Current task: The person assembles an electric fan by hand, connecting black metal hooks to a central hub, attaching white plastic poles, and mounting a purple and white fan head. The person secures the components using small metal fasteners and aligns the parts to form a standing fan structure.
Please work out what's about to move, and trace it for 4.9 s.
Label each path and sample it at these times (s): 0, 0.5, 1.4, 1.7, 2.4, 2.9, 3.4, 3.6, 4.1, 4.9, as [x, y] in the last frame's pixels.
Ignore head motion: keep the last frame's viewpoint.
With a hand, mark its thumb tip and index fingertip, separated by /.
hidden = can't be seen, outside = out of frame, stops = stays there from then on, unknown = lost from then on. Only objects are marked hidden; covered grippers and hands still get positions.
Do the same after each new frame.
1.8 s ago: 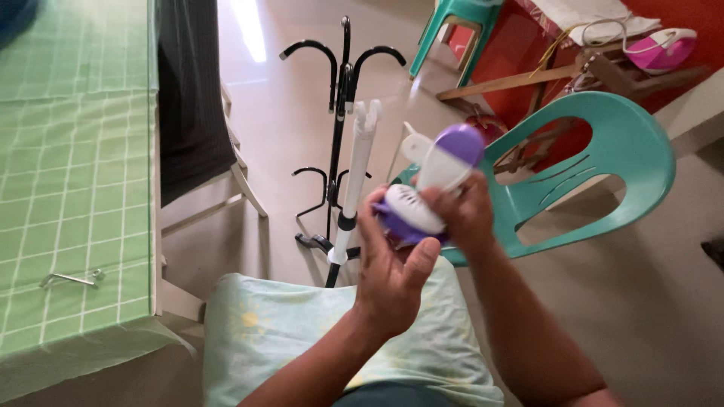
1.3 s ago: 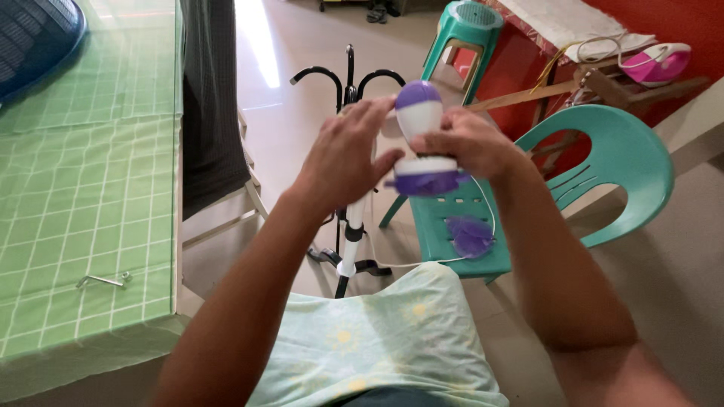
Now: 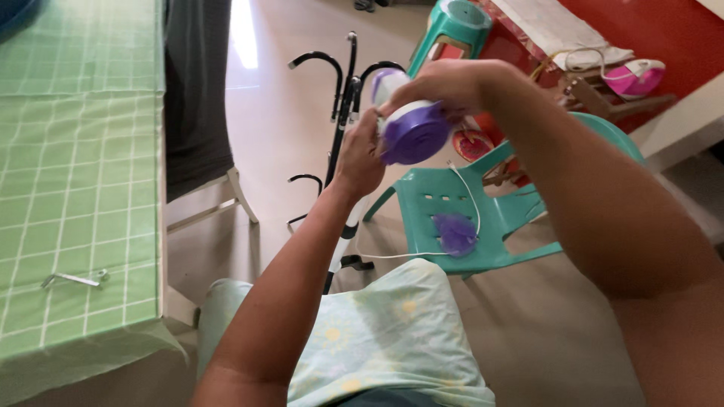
purple and white fan head: [407, 118] [394, 135] [318, 147] [320, 140] [325, 151] [393, 149] [456, 157] [450, 148] [428, 145] [409, 131]
white fan pole with black legs: [352, 217] [370, 223] [382, 215] [380, 214] [379, 217] [404, 224] [370, 218] [354, 213] [341, 218] [315, 219]
white knob bolt: hidden [444, 107] [385, 209] [385, 211] [382, 158] [418, 142] hidden hidden hidden hidden
left hand: [395, 128]/[389, 123] [396, 142]/[384, 141] [345, 163]/[354, 147] [342, 156]/[352, 142] [346, 170]/[354, 155] [408, 167]/[388, 155] [448, 159]/[426, 146] [439, 153]/[420, 134] [421, 148]/[398, 148] [389, 125]/[372, 115]
right hand: [416, 122]/[387, 108] [432, 84]/[429, 118] [398, 188]/[387, 203] [404, 191]/[390, 212] [396, 158]/[384, 167] [423, 149]/[412, 157] [441, 156]/[441, 152] [444, 152]/[450, 146] [429, 136]/[423, 132] [455, 195]/[452, 170]

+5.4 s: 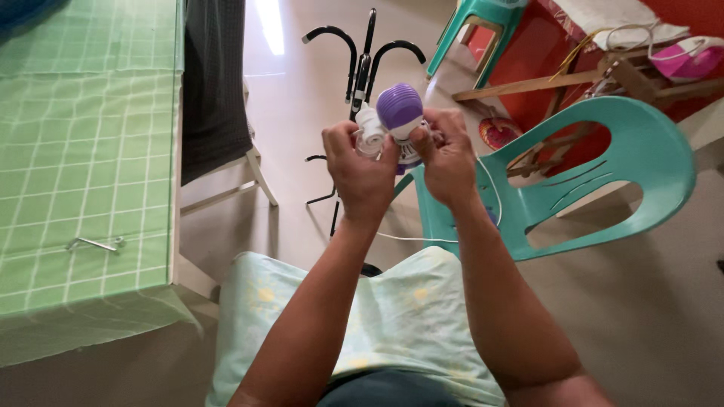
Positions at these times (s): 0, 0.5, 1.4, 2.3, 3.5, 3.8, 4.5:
purple and white fan head: [402, 124] [457, 157] [373, 89] [402, 87] [429, 85] [434, 87] [436, 87]
white fan pole with black legs: [368, 226] [368, 238] [355, 208] [379, 197] [397, 181] stops
left hand: [392, 137]/[356, 127] [464, 187]/[423, 137] [408, 109]/[360, 101] [416, 120]/[386, 97] [425, 108]/[424, 47] [422, 101]/[422, 78] [413, 90]/[417, 99]
right hand: [412, 132]/[415, 116] [467, 137]/[460, 136] [374, 93]/[380, 78] [459, 123]/[464, 113] [453, 99]/[458, 89] [457, 97]/[461, 89] [453, 100]/[448, 101]

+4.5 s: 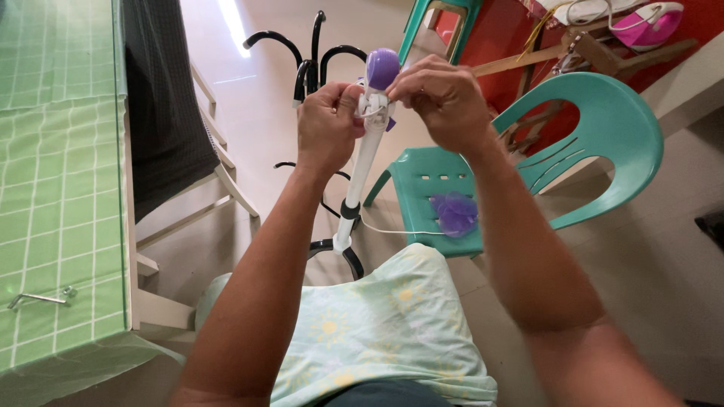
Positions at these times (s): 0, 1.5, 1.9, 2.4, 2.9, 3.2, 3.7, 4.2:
right hand: [399, 93]/[392, 94] [390, 93]/[381, 86] [381, 106]/[380, 87] [379, 108]/[385, 89] [378, 114]/[383, 91] [384, 112]/[385, 86] [385, 103]/[385, 80] [375, 127]/[380, 96]

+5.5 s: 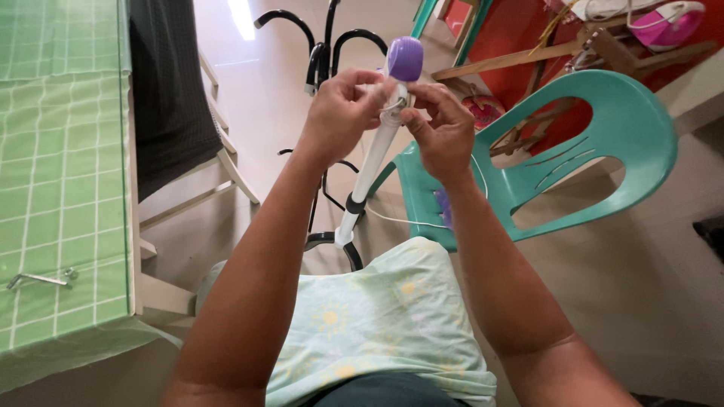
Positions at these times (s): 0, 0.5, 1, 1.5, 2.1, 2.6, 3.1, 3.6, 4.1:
left hand: [386, 80]/[383, 86] [376, 71]/[383, 109] [386, 99]/[388, 85] [377, 71]/[381, 105] [382, 102]/[382, 83] [380, 80]/[378, 101] [383, 77]/[376, 81] [387, 92]/[373, 60] [384, 103]/[379, 64]
right hand: [400, 117]/[407, 86] [394, 122]/[402, 89] [408, 113]/[415, 87] [400, 116]/[410, 88] [408, 105]/[412, 87] [407, 99]/[412, 86] [397, 106]/[396, 84] [385, 115]/[394, 90] [386, 119]/[404, 84]

